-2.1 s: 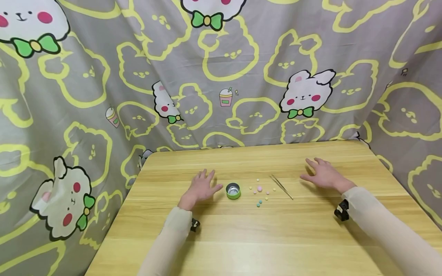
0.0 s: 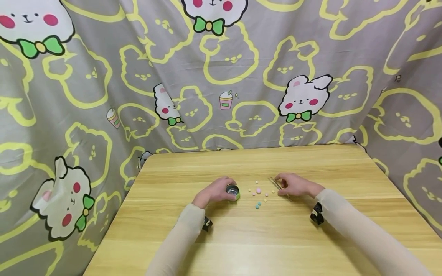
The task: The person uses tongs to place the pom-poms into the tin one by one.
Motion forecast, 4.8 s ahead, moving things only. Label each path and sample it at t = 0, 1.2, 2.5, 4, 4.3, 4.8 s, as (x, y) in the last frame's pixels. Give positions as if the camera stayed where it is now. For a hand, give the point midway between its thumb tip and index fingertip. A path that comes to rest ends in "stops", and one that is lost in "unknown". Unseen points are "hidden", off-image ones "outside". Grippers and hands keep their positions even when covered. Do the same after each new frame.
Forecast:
right hand: (277, 188) (282, 187) stops

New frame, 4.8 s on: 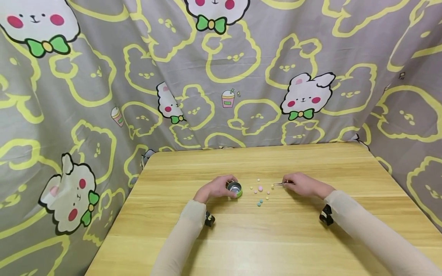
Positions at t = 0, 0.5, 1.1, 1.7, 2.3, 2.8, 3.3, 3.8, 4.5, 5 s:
metal tweezers: (282, 183) (280, 181) (274, 180) (262, 178) (253, 180) (249, 181) (247, 182) (246, 183) (251, 178) (259, 172)
small pale yellow pom-pom: (272, 186) (269, 183) (263, 181) (251, 180) (243, 183) (239, 184) (237, 186) hidden hidden hidden
right hand: (285, 187) (282, 184) (276, 182) (264, 180) (254, 183) (251, 184) (249, 185) (248, 185) (251, 181) (260, 174)

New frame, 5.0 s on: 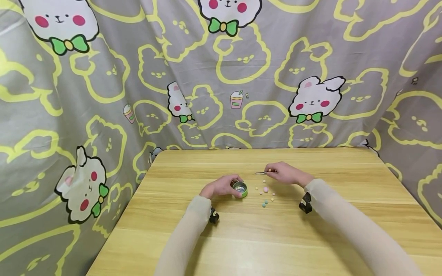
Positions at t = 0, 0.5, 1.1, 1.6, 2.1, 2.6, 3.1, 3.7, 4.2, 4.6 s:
metal tweezers: (265, 172) (272, 170) (275, 175) stops
right hand: (267, 175) (275, 173) (277, 178) stops

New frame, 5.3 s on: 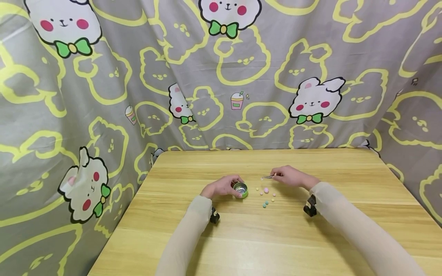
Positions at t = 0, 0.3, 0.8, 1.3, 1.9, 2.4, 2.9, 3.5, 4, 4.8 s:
metal tweezers: (271, 176) (267, 176) (259, 179) (255, 182) (254, 181) (253, 182) (252, 182) (262, 180) (275, 184) (283, 188)
small cream pom-pom: (260, 178) (257, 179) (250, 182) (246, 184) (245, 185) (243, 186) hidden hidden hidden hidden
right hand: (273, 179) (268, 180) (261, 183) (257, 184) (255, 184) (253, 185) (253, 185) (263, 182) (277, 187) (285, 191)

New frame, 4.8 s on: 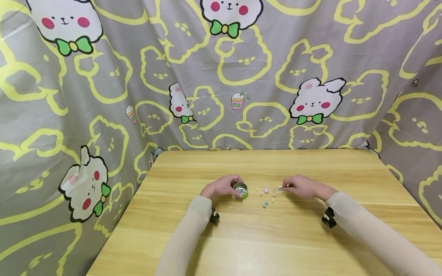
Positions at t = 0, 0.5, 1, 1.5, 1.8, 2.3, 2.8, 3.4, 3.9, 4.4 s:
metal tweezers: (283, 189) (284, 191) (283, 191) (284, 189) (284, 188) (281, 185) (277, 181) (269, 177) (262, 177) (257, 178)
small pink pom-pom: (274, 195) (274, 195) (274, 195) (274, 192) (274, 190) (272, 186) (268, 182) (259, 178) (252, 178) (247, 181)
right hand: (285, 191) (285, 194) (286, 194) (286, 192) (286, 190) (284, 187) (279, 183) (271, 179) (264, 179) (259, 181)

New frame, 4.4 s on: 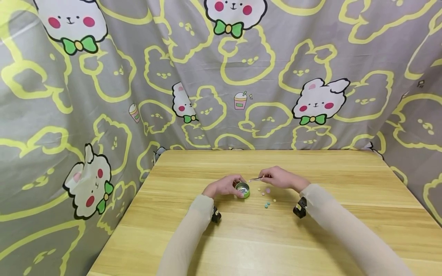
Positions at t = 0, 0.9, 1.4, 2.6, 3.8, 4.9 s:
metal tweezers: (260, 179) (255, 180) (254, 180) (251, 183) (251, 182) (271, 179)
right hand: (261, 181) (256, 182) (255, 184) (253, 185) (253, 184) (272, 182)

